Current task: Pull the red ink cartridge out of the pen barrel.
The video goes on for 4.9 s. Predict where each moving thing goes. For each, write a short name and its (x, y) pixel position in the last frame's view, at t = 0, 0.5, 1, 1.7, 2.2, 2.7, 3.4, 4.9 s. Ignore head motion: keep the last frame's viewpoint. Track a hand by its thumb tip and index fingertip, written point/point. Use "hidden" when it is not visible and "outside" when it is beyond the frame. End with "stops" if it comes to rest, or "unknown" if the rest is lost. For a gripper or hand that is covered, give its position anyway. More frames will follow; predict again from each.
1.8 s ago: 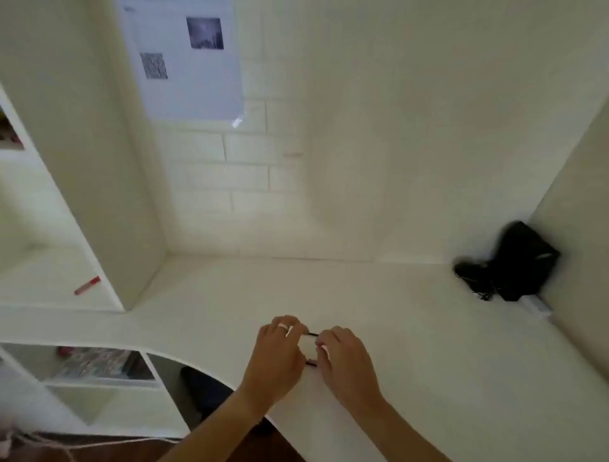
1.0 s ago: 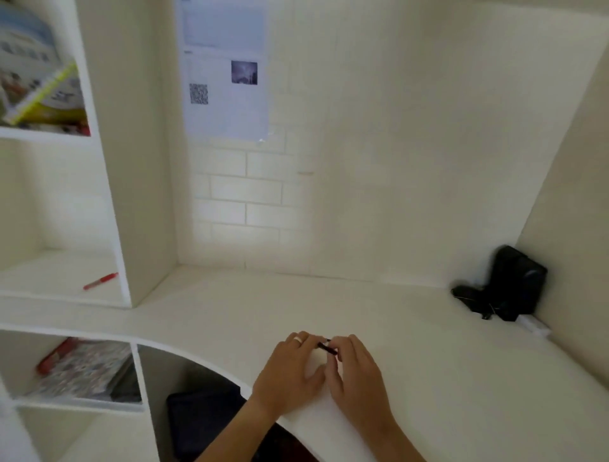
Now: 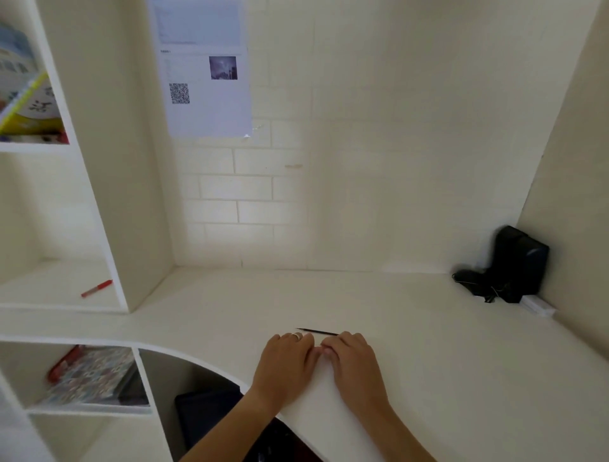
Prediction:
clear pen barrel with black end: hidden hidden hidden (318, 352) (305, 349) (293, 347) (307, 348) (309, 350)
left hand: (316, 343)/(304, 359) (319, 347)/(297, 367) (318, 348)/(293, 371) (320, 346)/(300, 363) (322, 350)/(315, 361) (310, 343)/(311, 349) (314, 345)/(323, 340) (301, 349)/(321, 348)
right hand: (332, 348)/(322, 350) (331, 350)/(321, 355) (333, 354)/(319, 354) (338, 353)/(325, 351) (331, 353)/(325, 356) (372, 351)/(361, 341) (369, 359)/(368, 352) (336, 353)/(337, 348)

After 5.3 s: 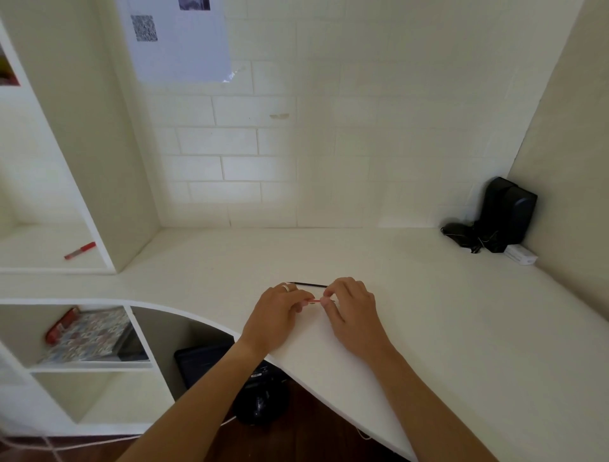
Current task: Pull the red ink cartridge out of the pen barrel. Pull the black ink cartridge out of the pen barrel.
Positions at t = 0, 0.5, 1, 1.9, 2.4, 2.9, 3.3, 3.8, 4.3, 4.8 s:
clear pen barrel with black end: (299, 302) (299, 302) (299, 301) (299, 302) (292, 296) (279, 296) (272, 296) (269, 296) stops
red ink cartridge: (315, 301) (317, 301) (317, 300) (319, 300) (323, 292) (319, 297) (321, 293) stops
small translucent pen tip cone: (324, 301) (326, 300) (327, 300) (328, 300) (348, 290) (337, 297) (350, 292) (379, 279) (356, 286) (357, 285)
left hand: (292, 300)/(312, 300) (293, 301)/(312, 300) (293, 299)/(311, 299) (294, 299)/(312, 300) (290, 296)/(305, 295) (312, 295)/(298, 303) (306, 293)/(287, 307) (308, 292)/(283, 309) (309, 292)/(283, 311) (309, 292)/(281, 314)
right hand: (328, 298)/(327, 299) (331, 299)/(328, 300) (330, 297)/(328, 302) (330, 300)/(328, 301) (349, 293)/(345, 291) (336, 301)/(333, 298) (350, 294)/(346, 293) (380, 284)/(375, 277) (368, 286)/(355, 284) (361, 277)/(352, 273)

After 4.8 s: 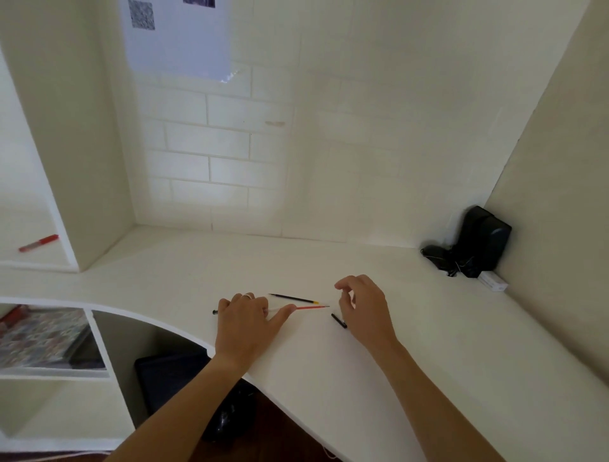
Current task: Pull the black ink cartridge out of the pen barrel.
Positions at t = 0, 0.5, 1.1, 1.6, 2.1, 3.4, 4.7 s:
clear pen barrel with black end: (247, 311) (242, 310) (243, 310) (245, 305) (252, 305) (258, 305) (259, 309)
red ink cartridge: (305, 308) (330, 289) (302, 286) stops
black ink cartridge: (296, 298) (296, 298) (296, 298) (294, 288) (313, 285) (308, 297) (285, 305)
left hand: (292, 306)/(262, 328) (277, 299)/(260, 323) (276, 302)/(265, 323) (272, 299)/(267, 309) (272, 301)/(280, 304) (275, 300)/(284, 303) (281, 305)/(289, 305)
right hand: (346, 294)/(337, 289) (344, 291)/(343, 292) (313, 285)/(310, 285) (306, 297)/(307, 297) (311, 299)/(311, 291) (306, 298)/(311, 295) (352, 295)/(349, 292)

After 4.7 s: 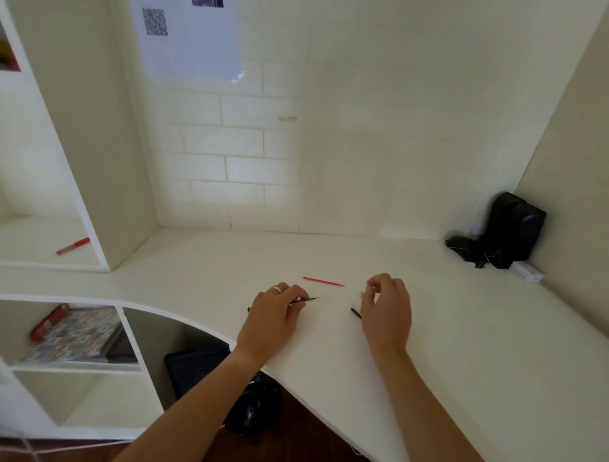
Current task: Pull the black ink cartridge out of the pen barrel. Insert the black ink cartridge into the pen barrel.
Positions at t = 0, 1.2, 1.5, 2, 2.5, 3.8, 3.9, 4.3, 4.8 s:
small translucent pen tip cone: (363, 294) (324, 298) (322, 298) (315, 302) stops
right hand: (371, 289)/(368, 285) (329, 299)/(324, 297) (327, 299)/(322, 297) (321, 303)/(318, 302) (321, 300)/(318, 309) (316, 303)/(319, 310) (321, 298)/(321, 317) (319, 296)/(322, 310) (315, 304)/(319, 311)

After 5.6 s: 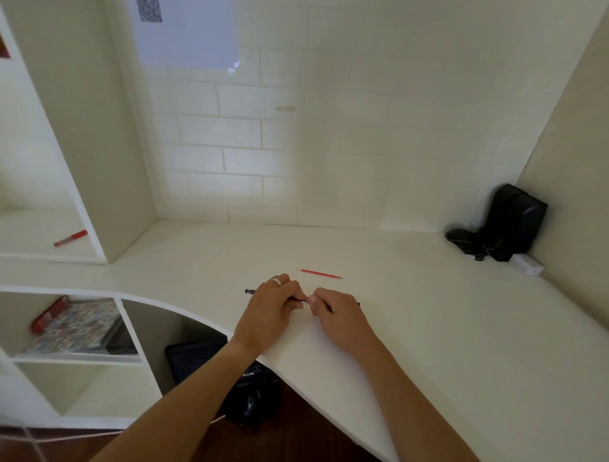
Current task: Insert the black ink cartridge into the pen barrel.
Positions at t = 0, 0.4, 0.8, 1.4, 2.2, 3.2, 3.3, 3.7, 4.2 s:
clear pen barrel with black end: (278, 296) (289, 292) (286, 290) (287, 292) (288, 292) (288, 298) (288, 298) (288, 300) (302, 295)
pen cap with black clip: hidden hidden (344, 300) (336, 290) (330, 290) (314, 302) (314, 302) (314, 306) (330, 299)
left hand: (293, 302)/(301, 303) (300, 296)/(302, 292) (290, 292)/(295, 292) (289, 294)/(296, 294) (288, 293)/(297, 293) (289, 299)/(300, 301) (289, 300)/(301, 302) (290, 301)/(302, 302) (279, 289)/(289, 290)
right hand: (315, 296)/(320, 313) (323, 287)/(324, 303) (350, 295)/(352, 295) (337, 294)/(330, 289) (333, 293)/(322, 288) (322, 302)/(318, 301) (323, 303)/(317, 303) (320, 303)/(315, 306) (338, 292)/(337, 289)

